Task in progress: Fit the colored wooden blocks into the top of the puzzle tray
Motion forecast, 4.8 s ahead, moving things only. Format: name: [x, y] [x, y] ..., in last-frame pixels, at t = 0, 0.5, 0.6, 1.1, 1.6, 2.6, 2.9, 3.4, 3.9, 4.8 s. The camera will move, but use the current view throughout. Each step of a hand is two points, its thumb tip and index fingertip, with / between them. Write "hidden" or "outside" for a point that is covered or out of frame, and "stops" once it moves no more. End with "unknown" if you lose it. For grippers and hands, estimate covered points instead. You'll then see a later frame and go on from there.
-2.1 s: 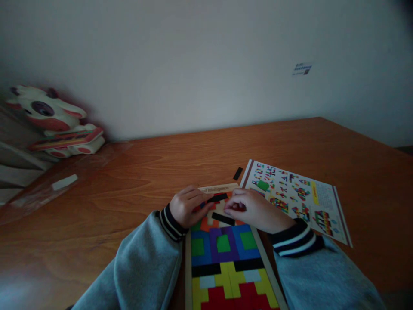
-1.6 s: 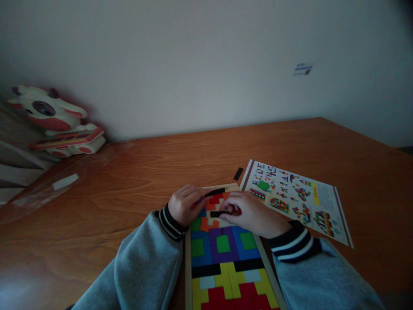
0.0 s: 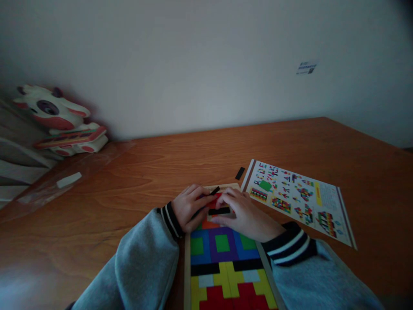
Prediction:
black wooden bar: [213, 193] [213, 196] [212, 196] [212, 194] [210, 190] [214, 194] [218, 198] [230, 197] [227, 215] [227, 214]
left hand: [207, 211]/[218, 198] [212, 213]/[217, 204] [213, 214]/[217, 204] [210, 205]/[215, 200] [206, 202]/[215, 196] [207, 206]/[219, 202] [213, 210]/[223, 205] [207, 201]/[215, 195] [210, 203]/[219, 201] [205, 226]/[228, 219]
right hand: [214, 220]/[219, 209] [225, 211]/[224, 209] [224, 208]/[224, 209] [223, 205]/[221, 202] [227, 213]/[225, 208] [225, 199]/[226, 196] [224, 195]/[222, 196] [234, 188]/[229, 187] [222, 204]/[221, 192] [239, 182]/[237, 176]

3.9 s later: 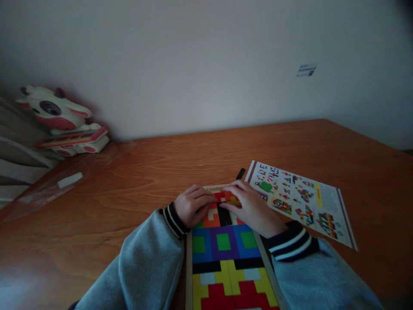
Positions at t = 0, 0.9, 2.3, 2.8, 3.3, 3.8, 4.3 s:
yellow wooden block: [235, 201] [235, 201] [230, 196] [231, 198] [238, 189] [258, 199] [258, 199]
left hand: [210, 203]/[219, 202] [205, 226]/[228, 219] [206, 201]/[212, 198] stops
right hand: [222, 205]/[221, 192] [239, 183]/[238, 177] [232, 193]/[227, 194] [226, 200]/[223, 193] [232, 189]/[230, 185] [255, 181]/[254, 177] [236, 177]/[235, 168]

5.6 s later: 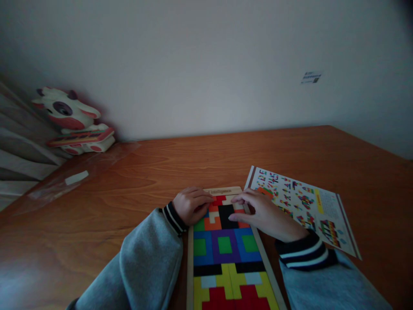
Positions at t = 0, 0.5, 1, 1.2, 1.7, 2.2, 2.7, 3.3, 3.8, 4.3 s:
black wooden bar: [228, 215] [228, 215] [228, 215] [228, 215] [228, 215] [228, 215] [228, 215] [237, 217] stops
black wooden bar: [223, 217] [223, 217] [223, 217] [223, 217] [223, 217] [223, 217] [223, 217] [232, 217] stops
black wooden bar: [233, 214] [233, 214] [233, 214] [233, 214] [233, 214] [233, 214] [233, 214] [242, 213] [241, 214] [239, 215]
orange notched wooden block: [243, 220] [243, 218] [241, 214] [241, 211] [242, 214] [243, 219] [217, 201] stops
orange U-shaped wooden block: [212, 221] [212, 221] [212, 221] [212, 221] [212, 221] [212, 221] [212, 221] [212, 221] [212, 224] [221, 220]
right hand: [233, 216]/[233, 203] [239, 216]/[241, 214] [243, 211]/[240, 205] [243, 209]/[240, 206] [240, 213]/[239, 207] [238, 212]/[239, 211] [222, 201]/[221, 199] [234, 209]/[239, 184] [216, 219]/[223, 192] [224, 223]/[226, 207]

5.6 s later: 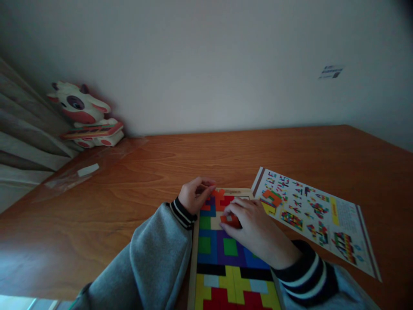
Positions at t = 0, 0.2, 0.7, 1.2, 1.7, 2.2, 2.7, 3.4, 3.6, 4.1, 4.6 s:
orange notched wooden block: hidden hidden hidden hidden [213, 191] [214, 190] [215, 190] [221, 200] [220, 215] [217, 226] [217, 226]
orange U-shaped wooden block: [228, 220] [228, 220] [228, 218] [237, 243] stops
red zigzag wooden block: [224, 201] [224, 201] [224, 201] [224, 201] [220, 204] [229, 207] [229, 207] [230, 209] [232, 205] [232, 203] [225, 197]
left hand: [214, 188]/[214, 184] [215, 189]/[215, 185] [215, 189]/[215, 186] [215, 189]/[216, 185] [211, 185]/[211, 182] [210, 184]/[210, 181] [211, 185]/[211, 182] [217, 198]/[215, 192] [219, 211]/[214, 206] [220, 227]/[219, 210] [219, 203]/[220, 193]
right hand: [225, 224]/[227, 219] [223, 226]/[225, 217] [222, 223]/[220, 214] [226, 215]/[227, 206] [222, 210]/[217, 203] [237, 188]/[230, 186] [231, 210]/[227, 201] [228, 215]/[230, 205] [229, 210]/[231, 203] [231, 205]/[232, 202] [233, 197]/[230, 193]

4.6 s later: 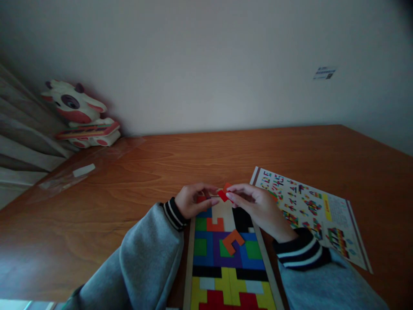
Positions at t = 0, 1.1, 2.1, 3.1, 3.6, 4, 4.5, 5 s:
orange U-shaped wooden block: [233, 240] [226, 228] [222, 221] stops
red zigzag wooden block: [223, 195] [217, 191] [215, 188] [211, 183] [211, 183] [211, 183] [210, 183] [213, 188]
small orange wooden block: [227, 186] [227, 186] [228, 188] [230, 188] [222, 196] [217, 204] [216, 207] [216, 207]
left hand: [216, 202]/[217, 192] [217, 193]/[215, 193] [215, 190]/[213, 191] [210, 185]/[208, 178] [210, 186]/[208, 179] [211, 185]/[208, 178] [211, 185]/[209, 178] [215, 200]/[218, 189]
right hand: [230, 195]/[227, 192] [230, 233]/[229, 226] [231, 199]/[229, 200] [228, 190]/[228, 185] [221, 192]/[221, 189] [217, 197]/[217, 195] [225, 194]/[226, 193] [259, 196]/[259, 191]

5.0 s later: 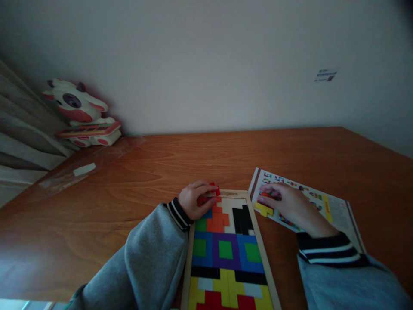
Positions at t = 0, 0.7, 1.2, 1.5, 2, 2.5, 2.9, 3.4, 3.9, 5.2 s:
small orange wooden block: [217, 209] [218, 202] [217, 199] [217, 199] hidden hidden hidden hidden hidden hidden
orange stepped wooden block: [267, 195] [244, 191] [224, 186] [221, 187] [222, 191] [221, 196] [221, 197] [221, 198] [223, 194] [222, 194]
left hand: [216, 201]/[219, 190] [218, 202]/[219, 186] [216, 194]/[213, 183] [215, 188]/[210, 178] [211, 183]/[208, 178] [213, 191]/[214, 187] [219, 200]/[218, 198] [221, 203]/[218, 201] [220, 196]/[218, 197] [220, 197]/[217, 198]
right hand: [260, 197]/[260, 192] [235, 192]/[237, 185] [226, 188]/[221, 187] [225, 187]/[224, 187] [224, 189]/[222, 189] [224, 195]/[221, 194] [226, 195]/[219, 191] [227, 196]/[219, 192] [237, 218]/[235, 205] [242, 227]/[240, 210]

